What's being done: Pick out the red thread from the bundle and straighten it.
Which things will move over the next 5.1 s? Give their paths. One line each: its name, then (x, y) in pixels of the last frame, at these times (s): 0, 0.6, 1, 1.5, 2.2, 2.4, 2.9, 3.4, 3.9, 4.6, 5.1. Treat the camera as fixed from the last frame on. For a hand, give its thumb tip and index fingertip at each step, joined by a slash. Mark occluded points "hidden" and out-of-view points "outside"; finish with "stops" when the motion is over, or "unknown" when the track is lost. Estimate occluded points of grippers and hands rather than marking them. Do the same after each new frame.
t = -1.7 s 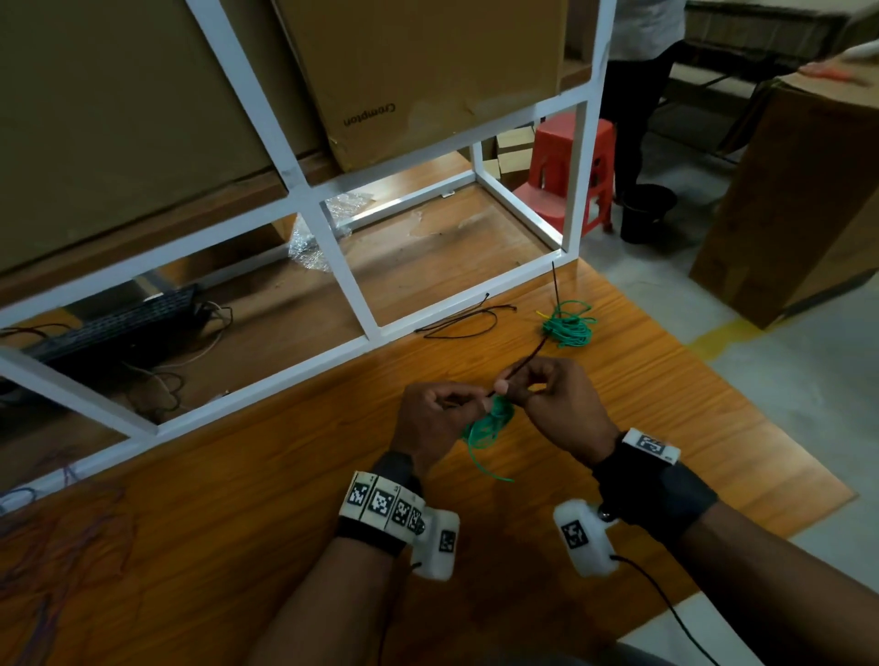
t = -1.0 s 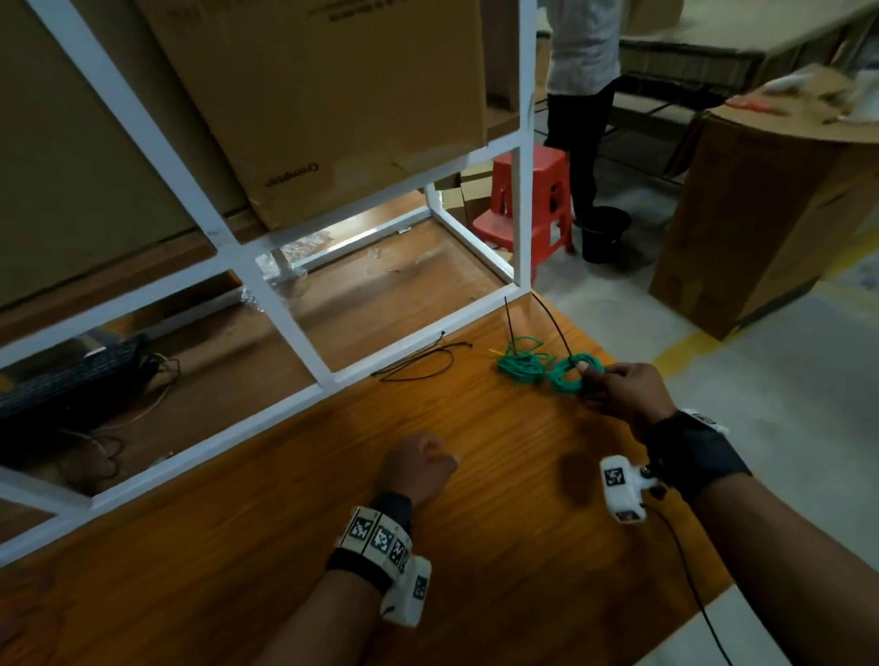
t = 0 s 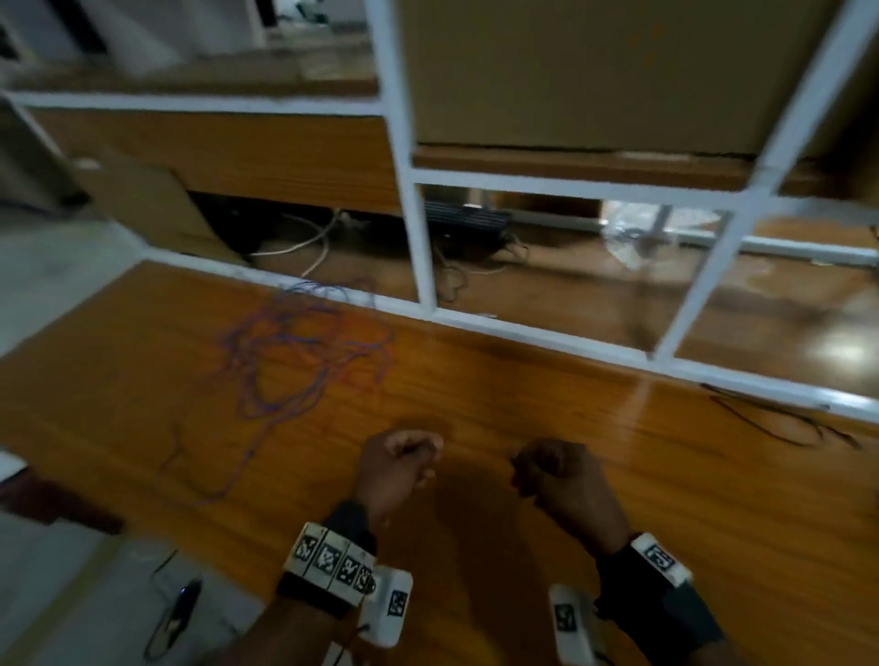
blue thread: (295, 354) (295, 354) (295, 354) (308, 349) (292, 354) (308, 374) (335, 337) (384, 339) (391, 394) (386, 310) (391, 362)
tangled bundle of red and blue threads: (302, 350) (302, 350) (327, 345) (327, 341) (299, 340) (298, 346) (307, 343) (319, 343) (330, 354) (341, 356) (351, 360)
left hand: (434, 442)/(440, 442) (183, 398)/(189, 377) (233, 389)/(240, 373) (246, 373)/(254, 369) (243, 394)/(265, 371) (259, 395)/(266, 389) (269, 329)/(286, 320) (281, 349)/(284, 342) (301, 351)/(307, 349) (272, 342)/(272, 346) (290, 349)/(297, 348)
right hand: (516, 450)/(521, 483) (287, 412)/(287, 428) (285, 415)/(279, 402) (257, 407)/(273, 410) (250, 374)/(273, 341) (280, 330)/(293, 310) (379, 325)/(421, 310) (406, 296)/(400, 313) (458, 387)/(479, 365) (410, 258)/(410, 271) (407, 361)/(434, 327)

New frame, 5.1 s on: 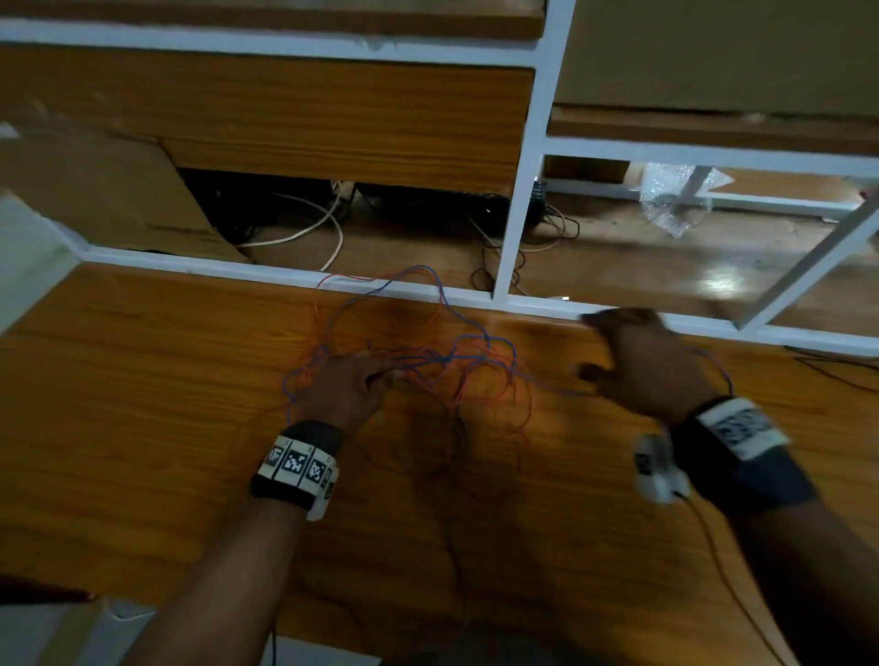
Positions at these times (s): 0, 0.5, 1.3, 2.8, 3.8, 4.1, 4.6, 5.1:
blue thread: (481, 363) (421, 345) (526, 296) (528, 299) (474, 347) (558, 336) (611, 311) (679, 379)
tangled bundle of red and blue threads: (409, 364) (403, 357) (405, 343) stops
left hand: (397, 371)/(397, 367) (390, 366)/(396, 355) (443, 395)/(431, 335) (400, 381)/(404, 373) (400, 377)/(405, 372) (403, 380)/(402, 378) (434, 381)/(435, 380) (439, 385)/(445, 375)
right hand: (572, 370)/(585, 325) (446, 336)/(437, 343) (566, 279)/(553, 290) (610, 278)/(589, 278) (534, 342)/(527, 342) (628, 325)/(612, 323) (681, 299)/(670, 296) (533, 381)/(522, 333)

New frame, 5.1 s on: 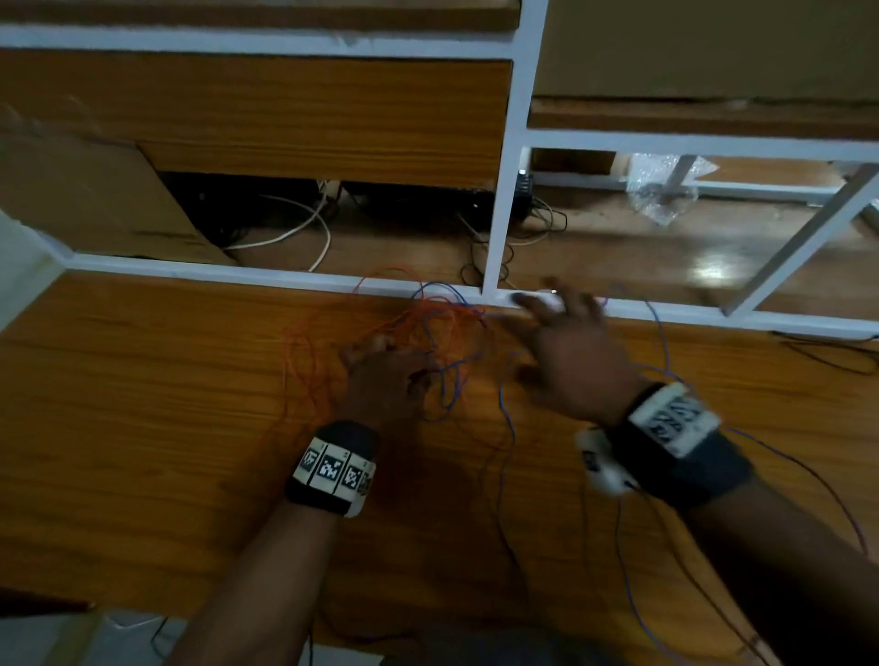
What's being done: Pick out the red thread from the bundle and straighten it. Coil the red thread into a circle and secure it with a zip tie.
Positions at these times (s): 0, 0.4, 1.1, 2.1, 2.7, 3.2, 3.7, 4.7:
blue thread: (665, 368) (466, 333) (667, 396) (607, 392) (824, 484) outside outside outside
left hand: (428, 382)/(435, 372) (389, 379)/(406, 366) (418, 379)/(424, 376) (508, 378)/(495, 318) (668, 516)/(642, 490) outside/(869, 619) outside outside
right hand: (520, 375)/(509, 328) (494, 339)/(485, 332) (472, 399)/(454, 353) (611, 377)/(600, 370) outside outside outside outside

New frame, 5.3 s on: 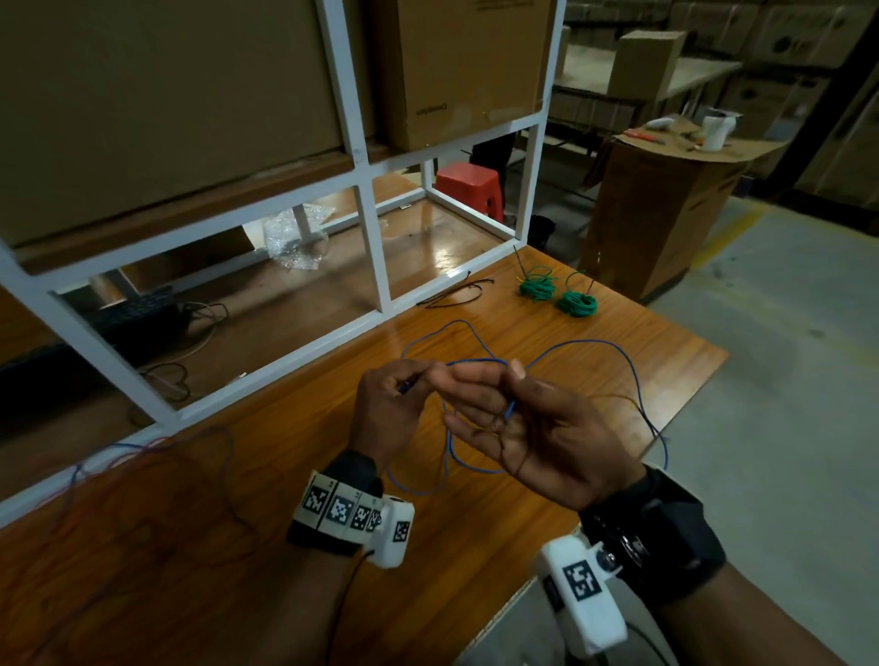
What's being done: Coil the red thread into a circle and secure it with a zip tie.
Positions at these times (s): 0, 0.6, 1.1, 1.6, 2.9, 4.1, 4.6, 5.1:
blue thread: (522, 378) (499, 394) (492, 402) (481, 366) (447, 420) (459, 415) (487, 290) (491, 350)
left hand: (438, 370)/(447, 368) (472, 415)/(475, 422) (464, 366)/(460, 375) (469, 366)/(473, 370) (436, 360)/(437, 361) (436, 354)/(440, 351) (461, 341)/(475, 350) (429, 376)/(428, 374)
right hand: (509, 363)/(453, 370) (537, 337)/(512, 321) (486, 426)/(487, 450) (498, 326)/(461, 333) (443, 385)/(421, 390) (436, 380)/(434, 415) (523, 257)/(491, 248) (479, 355)/(481, 384)

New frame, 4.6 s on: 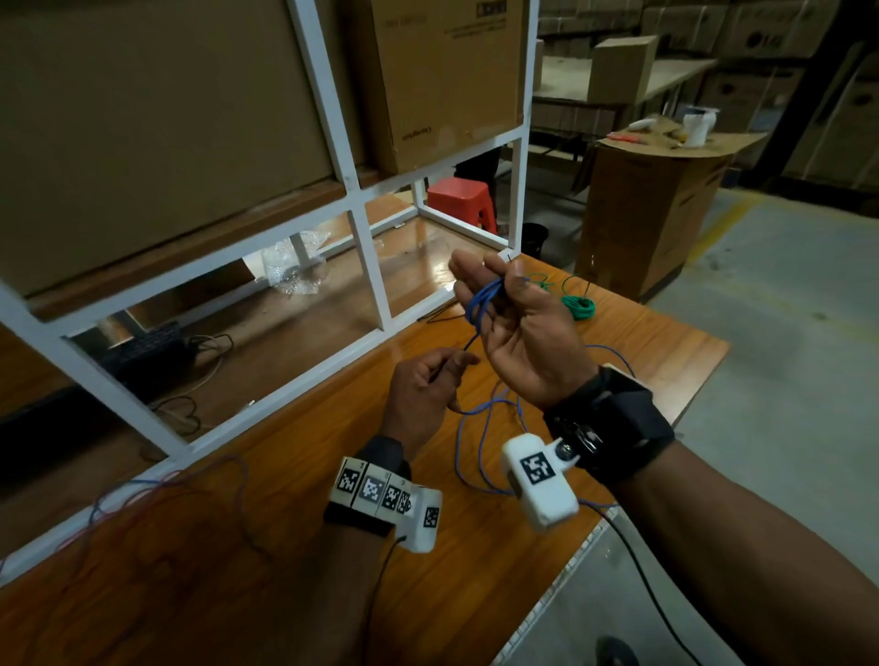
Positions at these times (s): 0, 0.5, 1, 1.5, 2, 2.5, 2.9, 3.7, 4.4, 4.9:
blue thread: (483, 302) (492, 360) (490, 368) (549, 257) (507, 417) (528, 288) (541, 293) (506, 418) (546, 296) (512, 415)
left hand: (463, 353)/(477, 361) (434, 390)/(433, 388) (456, 314)/(462, 319) (478, 375)/(477, 381) (465, 344)/(463, 341) (495, 346)/(502, 350) (503, 382)/(507, 378) (473, 307)/(471, 302) (474, 375)/(473, 378) (480, 356)/(475, 354)
right hand: (515, 267)/(483, 261) (481, 365)/(485, 394) (477, 328)/(461, 352) (522, 256)/(504, 267) (484, 390)/(476, 428) (550, 246)/(523, 248) (514, 307)/(497, 310) (485, 394)/(479, 427) (526, 316)/(516, 332) (475, 396)/(487, 440)

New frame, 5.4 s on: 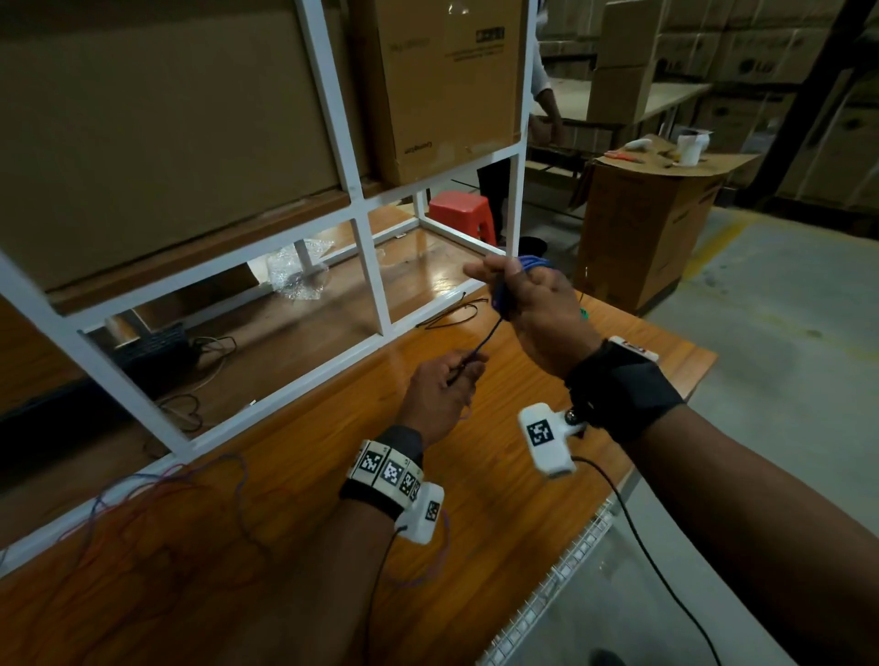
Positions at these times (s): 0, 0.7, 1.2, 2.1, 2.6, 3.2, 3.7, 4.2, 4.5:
blue thread: (514, 277) (503, 431) (490, 303) (465, 402) (487, 284) (479, 365) (479, 311) (488, 334) (476, 397)
left hand: (478, 362)/(486, 356) (439, 350)/(440, 357) (473, 357)/(487, 349) (436, 331)/(436, 325) (459, 355)/(464, 354) (416, 333)/(414, 328) (454, 349)/(461, 349) (453, 348)/(449, 348) (449, 355)/(447, 353)
right hand: (511, 261)/(483, 265) (477, 402)/(480, 450) (508, 265)/(481, 272) (439, 383)/(436, 421) (512, 241)/(478, 242) (458, 370)/(466, 402) (491, 268)/(461, 276) (465, 349)/(482, 375) (459, 401)/(462, 423)

